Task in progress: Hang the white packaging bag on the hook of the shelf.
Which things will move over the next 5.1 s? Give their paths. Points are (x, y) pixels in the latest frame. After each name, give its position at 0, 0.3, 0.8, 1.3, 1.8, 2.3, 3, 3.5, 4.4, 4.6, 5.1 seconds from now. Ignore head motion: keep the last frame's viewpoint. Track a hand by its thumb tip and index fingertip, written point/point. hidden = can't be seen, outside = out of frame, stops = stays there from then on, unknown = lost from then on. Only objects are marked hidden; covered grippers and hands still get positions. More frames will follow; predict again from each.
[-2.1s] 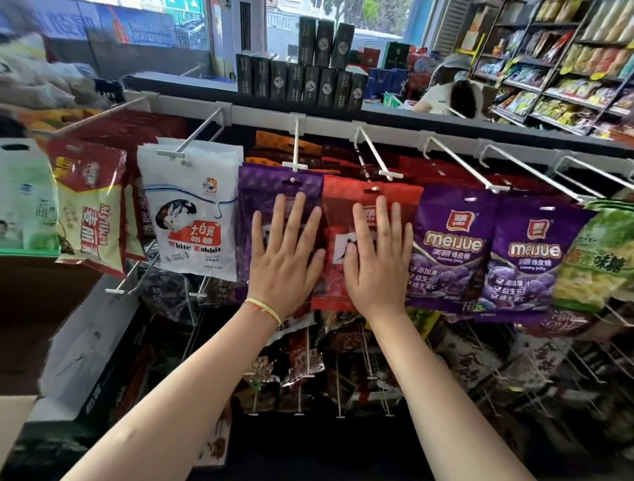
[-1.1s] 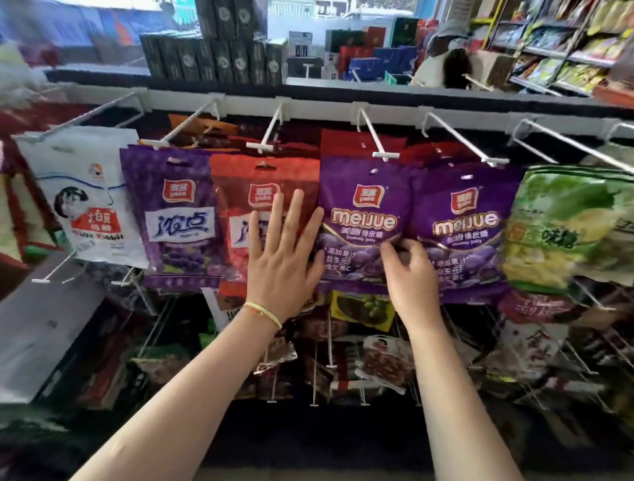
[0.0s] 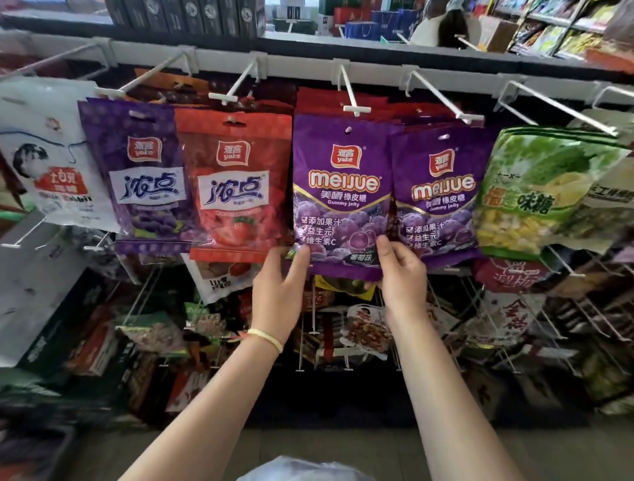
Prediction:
purple Meijue gummy bag: (442, 196) (442, 196) (442, 196) (419, 198) (425, 197) (429, 198) (420, 199) (423, 199) (421, 201) (423, 201) (439, 199)
left hand: (305, 246)/(302, 255) (303, 235)/(312, 241) (326, 253)/(332, 252) (370, 258)/(372, 256) (403, 256)/(402, 251) (403, 254)/(403, 251) (420, 252)/(412, 248) (403, 266)/(415, 292) (386, 216)/(383, 217) (392, 212)/(385, 225) (456, 203)/(433, 148)
right hand: (380, 236)/(370, 251) (369, 251)/(362, 256) (391, 268)/(372, 276) (419, 269)/(412, 259) (434, 257)/(426, 252) (439, 226)/(444, 219) (454, 215)/(441, 228) (452, 254)/(452, 267) (452, 259)/(455, 272) (460, 255)/(460, 269) (482, 137)/(482, 107)

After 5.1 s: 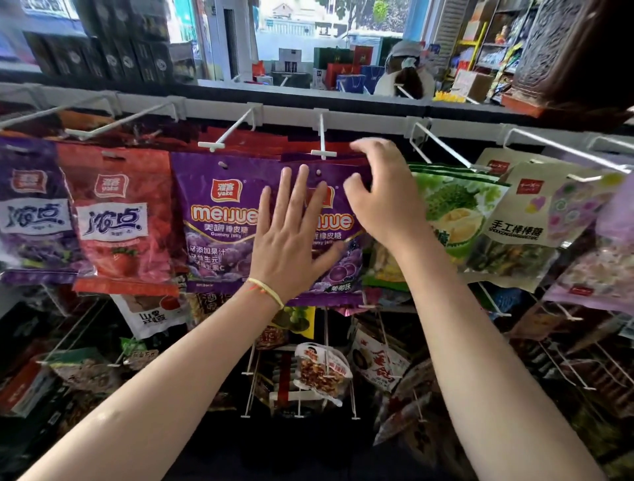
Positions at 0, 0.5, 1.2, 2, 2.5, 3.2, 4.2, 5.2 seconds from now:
purple Meijue gummy bag: (329, 233) (322, 231) (312, 232) stops
green durian candy bag: (448, 223) (448, 223) (448, 223) (450, 236) (447, 237) (439, 232) (434, 236) (420, 231)
left hand: (340, 237)/(316, 183) (334, 238)/(316, 185) (395, 274)/(391, 276) (485, 194)/(430, 150) (460, 201)/(433, 165) (432, 282)/(401, 255) (426, 296)/(393, 253) (564, 197)/(545, 146)
right hand: (350, 172)/(354, 145) (313, 171)/(336, 159) (454, 273)/(454, 263) (450, 229)/(456, 212) (450, 237)/(453, 220) (445, 284)/(451, 281) (447, 301)/(444, 298) (564, 195)/(567, 151)

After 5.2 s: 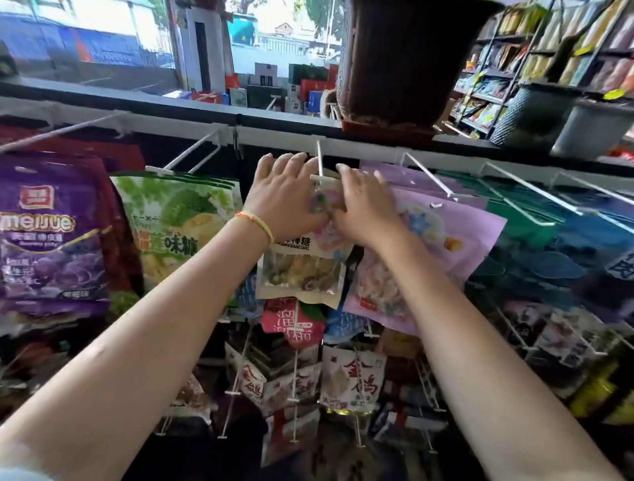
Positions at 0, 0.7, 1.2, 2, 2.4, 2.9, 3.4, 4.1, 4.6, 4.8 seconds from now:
left hand: (326, 207)/(313, 155) (314, 192)/(301, 187) (289, 210)/(290, 176) (267, 289)/(252, 262) (251, 281)/(257, 282) (281, 277)/(278, 260) (372, 225)/(367, 183) (372, 220)/(370, 182) (416, 220)/(397, 186) (444, 229)/(415, 172)
right hand: (331, 205)/(341, 162) (349, 194)/(342, 193) (358, 212)/(350, 183) (352, 282)/(347, 276) (355, 279)/(345, 279) (428, 268)/(426, 266) (444, 259)/(454, 250) (447, 257)/(435, 248) (458, 247)/(466, 230) (446, 228)/(476, 175)

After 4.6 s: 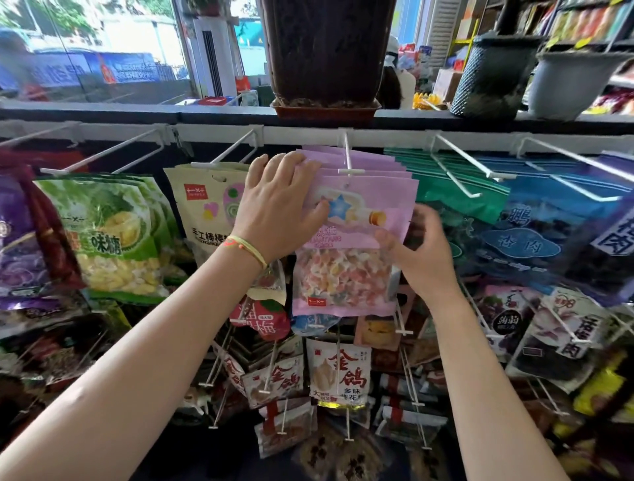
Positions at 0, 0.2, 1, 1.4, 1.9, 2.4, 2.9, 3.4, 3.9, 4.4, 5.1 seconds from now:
pink candy bag: (352, 243) (349, 243) (344, 242) (348, 238) (344, 238) (344, 248) (345, 247) (345, 245) (342, 242) stops
left hand: (326, 202)/(311, 168) (359, 210)/(335, 152) (367, 204)/(341, 160) (359, 200)/(336, 163) (355, 198)/(334, 168) (360, 204)/(336, 165) (361, 204)/(337, 171) (306, 243)/(285, 221) (284, 267)/(284, 262) (258, 270)/(259, 264) (213, 269)/(191, 229)
right hand: (373, 228)/(396, 209) (345, 208)/(387, 147) (372, 148)/(354, 158) (357, 148)/(348, 144) (361, 163)/(349, 157) (368, 169)/(354, 167) (384, 161)/(369, 157) (387, 238)/(426, 224) (391, 273)/(385, 275) (358, 270)/(359, 276) (267, 267)/(267, 245)

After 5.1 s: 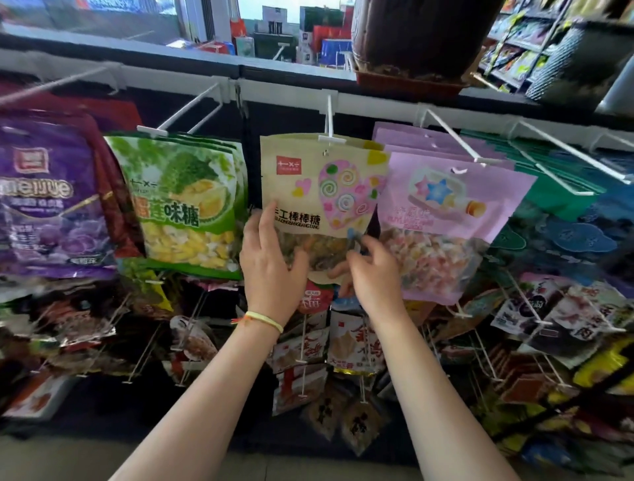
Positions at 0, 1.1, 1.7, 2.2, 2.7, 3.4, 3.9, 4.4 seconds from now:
left hand: (298, 248)/(274, 203) (463, 274)/(454, 242) (456, 278)/(457, 235) (387, 245)/(369, 232) (385, 243)/(386, 244) (360, 287)/(364, 294) (275, 299)/(286, 302) (188, 280)/(205, 278)
right hand: (351, 249)/(350, 226) (481, 263)/(484, 253) (471, 235)/(459, 239) (467, 231)/(467, 239) (477, 238)/(472, 241) (456, 300)/(454, 295) (372, 316)/(371, 317) (289, 285)/(283, 277)

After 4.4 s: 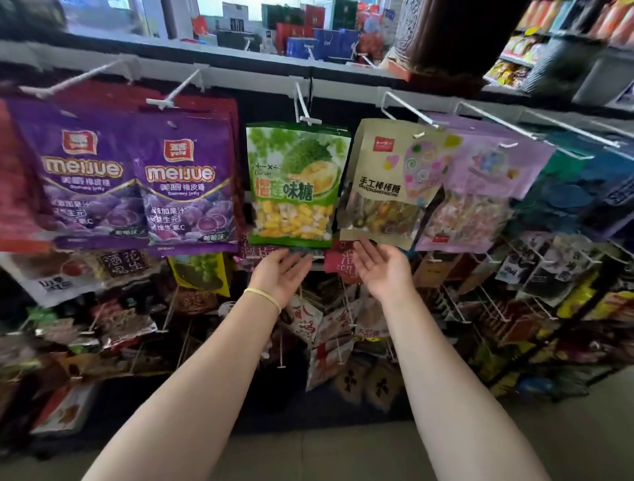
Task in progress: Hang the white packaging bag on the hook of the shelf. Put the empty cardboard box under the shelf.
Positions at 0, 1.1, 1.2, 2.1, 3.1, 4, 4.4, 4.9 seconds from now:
left hand: (289, 251)/(292, 251) (219, 267)/(229, 265) (192, 264)/(203, 263) (68, 239)/(74, 206) outside outside outside outside
right hand: (375, 246)/(366, 241) (306, 269)/(301, 264) (283, 268)/(277, 265) (156, 229)/(157, 196) outside outside outside outside

